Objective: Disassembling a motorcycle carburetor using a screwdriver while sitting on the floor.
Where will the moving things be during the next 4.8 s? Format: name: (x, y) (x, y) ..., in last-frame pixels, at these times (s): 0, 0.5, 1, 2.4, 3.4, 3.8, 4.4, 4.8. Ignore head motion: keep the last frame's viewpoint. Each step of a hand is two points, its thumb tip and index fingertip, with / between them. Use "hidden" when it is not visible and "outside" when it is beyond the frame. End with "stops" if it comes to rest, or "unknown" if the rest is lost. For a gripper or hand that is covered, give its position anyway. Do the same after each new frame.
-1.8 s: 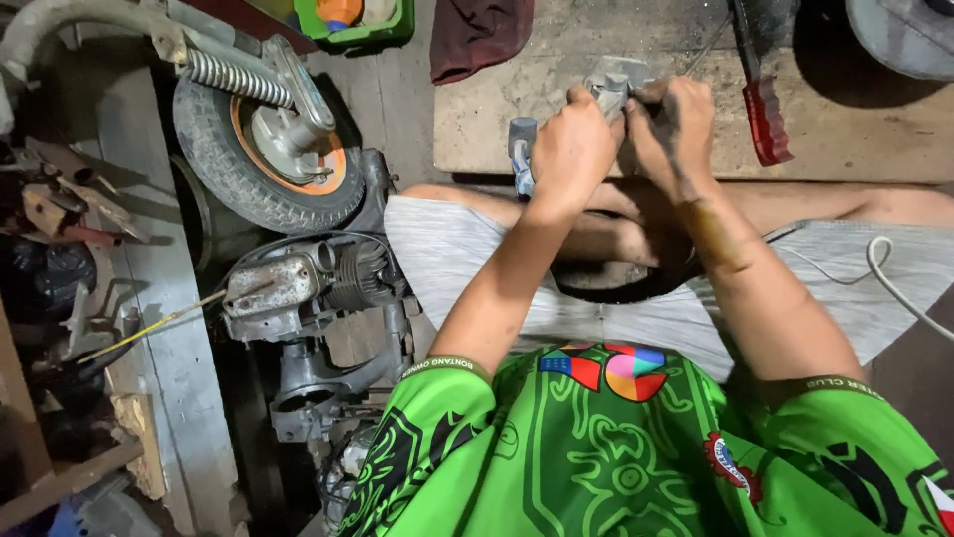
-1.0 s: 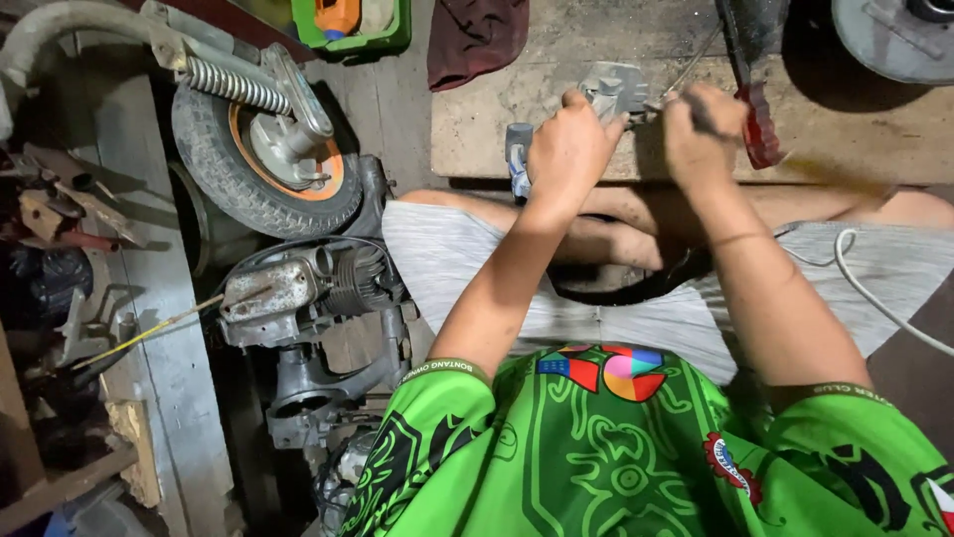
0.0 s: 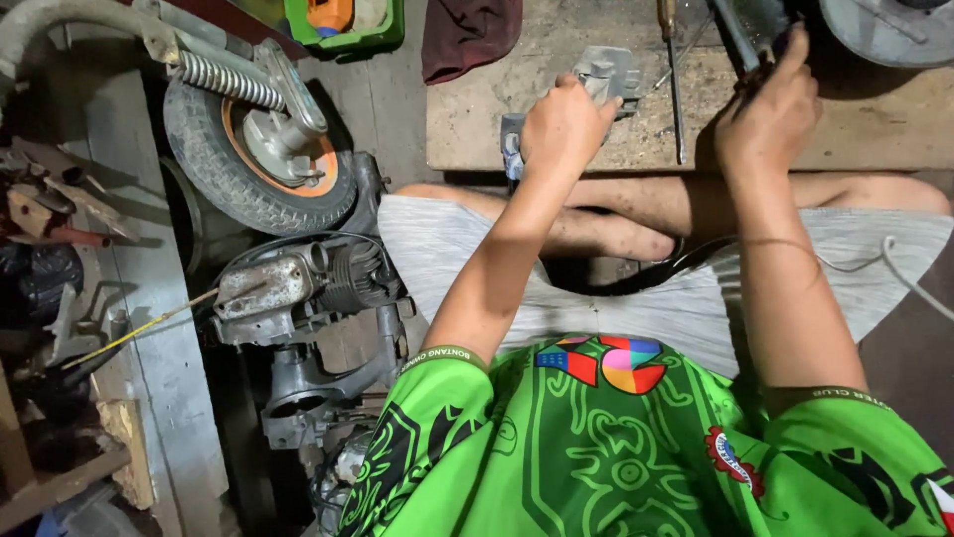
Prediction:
wire brush with red handle: (748, 60) (656, 77) (629, 123) (639, 69) (634, 107) (633, 112) (631, 59) (636, 67)
left hand: (618, 100)/(563, 91) (566, 123)/(565, 95) (568, 122)/(561, 90) (570, 121)/(563, 93) (566, 121)/(560, 89) (575, 114)/(559, 94) stops
right hand: (746, 111)/(812, 28) (663, 81)/(646, 136) (641, 135)/(630, 166) (646, 77)/(626, 140) (642, 116)/(635, 156) (637, 120)/(630, 139) (638, 62)/(619, 133) (641, 72)/(623, 137)

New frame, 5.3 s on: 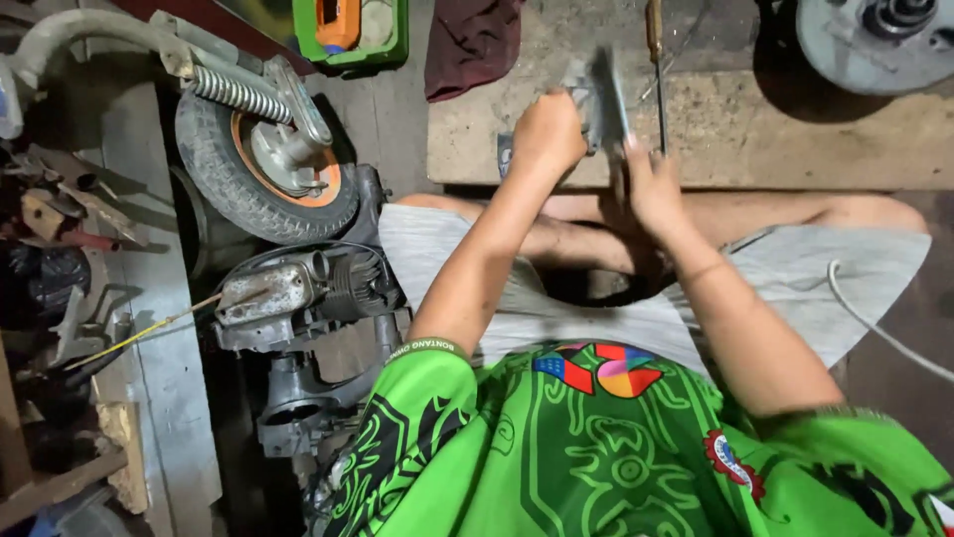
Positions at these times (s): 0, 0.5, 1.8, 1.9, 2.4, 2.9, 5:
gray metal mechanism with thin rod: (586, 98) (591, 101) (598, 83) (592, 87) (581, 110) (574, 117) (580, 125)
wire brush with red handle: (625, 131) (636, 143) (707, 149) (676, 151) (639, 130) (677, 126) (709, 112)
left hand: (567, 136)/(555, 108) (568, 138)/(556, 103) (591, 102)/(563, 103) (586, 102)/(562, 34) (580, 99)/(553, 127) (595, 190)/(544, 125) (598, 189)/(571, 112)
right hand: (633, 138)/(621, 171) (643, 153)/(631, 186) (693, 172)/(677, 178) (667, 170)/(659, 185) (619, 142)/(622, 154) (677, 137)/(677, 160) unknown

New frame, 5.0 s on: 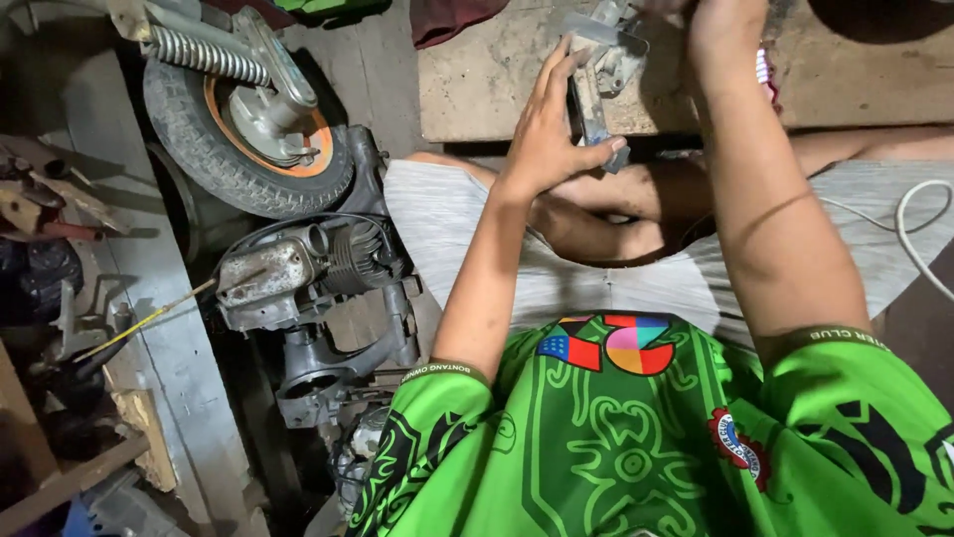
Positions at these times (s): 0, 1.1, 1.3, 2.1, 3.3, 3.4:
left hand: (620, 143)/(588, 51) (601, 162)/(593, 34) stops

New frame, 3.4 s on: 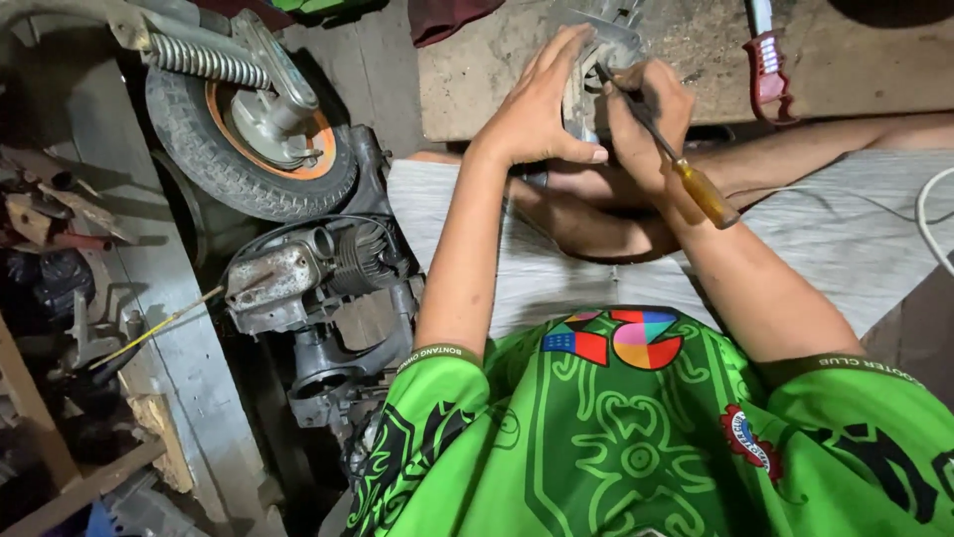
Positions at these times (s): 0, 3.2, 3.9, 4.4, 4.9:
gray metal mechanism with thin rod: (593, 78) (612, 70) (624, 63) stops
screwdriver with amber handle: (668, 152) (623, 56) outside outside (772, 30)
left hand: (603, 154)/(593, 28) (643, 165)/(608, 41) stops
right hand: (612, 84)/(626, 96) (625, 19)/(643, 8) (645, 35)/(671, 42) (644, 37)/(669, 44) (642, 46)/(672, 51)

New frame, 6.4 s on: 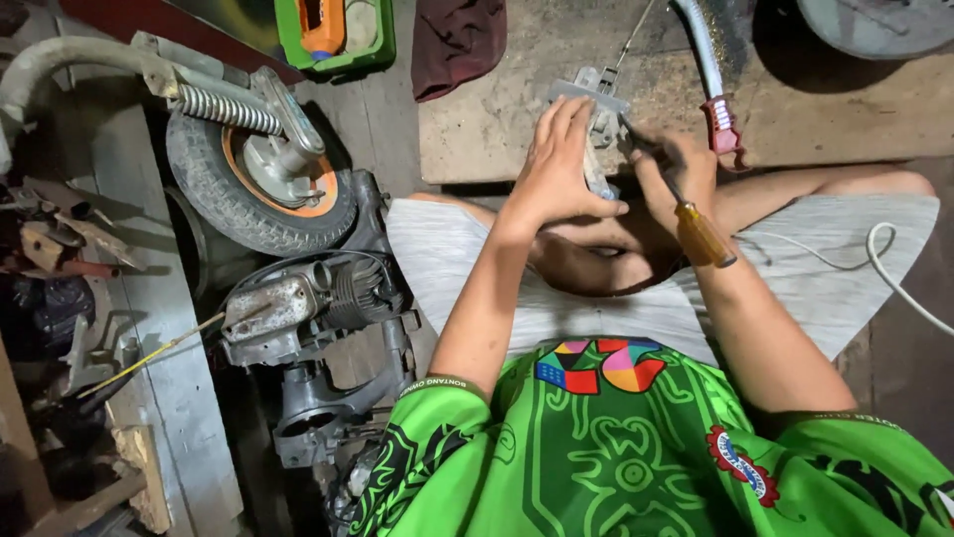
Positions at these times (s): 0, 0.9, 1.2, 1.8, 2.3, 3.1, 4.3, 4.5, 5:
screwdriver with amber handle: (675, 194) (680, 205) (697, 197) (683, 206) (663, 208) (657, 180) (658, 221) (648, 219) (651, 203)
right hand: (640, 154)/(637, 129) (643, 162)/(637, 146) (648, 149)/(643, 146) (649, 158)/(640, 149) (639, 160)/(635, 143) (639, 143)/(651, 154) (640, 163)/(631, 151) (635, 169)/(631, 154) (635, 156)/(630, 144)

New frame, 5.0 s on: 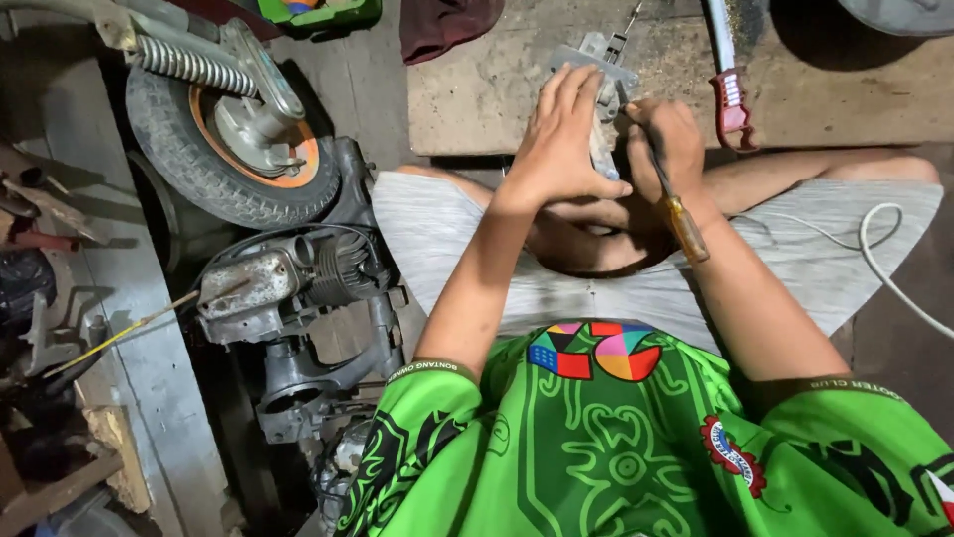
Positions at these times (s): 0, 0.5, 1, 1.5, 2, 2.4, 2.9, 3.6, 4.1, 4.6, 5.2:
screwdriver with amber handle: (665, 185) (662, 200) (671, 200) (673, 197) (680, 42) (680, 42) (680, 42) (680, 42) (680, 42) (680, 42) hidden
wire brush with red handle: (724, 60) (724, 60) (724, 60) (724, 60) (727, 52) (728, 46) (745, 56) (648, 138) (658, 156) (653, 151) (672, 102)
left hand: (627, 189)/(599, 75) (627, 185)/(600, 73) (628, 189)/(598, 75) (629, 188)/(598, 73) (637, 186)/(598, 72) (661, 176)/(597, 73) (648, 172)/(596, 60) (643, 177)/(585, 59) (643, 174)/(584, 54) (650, 177)/(590, 58) (652, 179)/(592, 59)

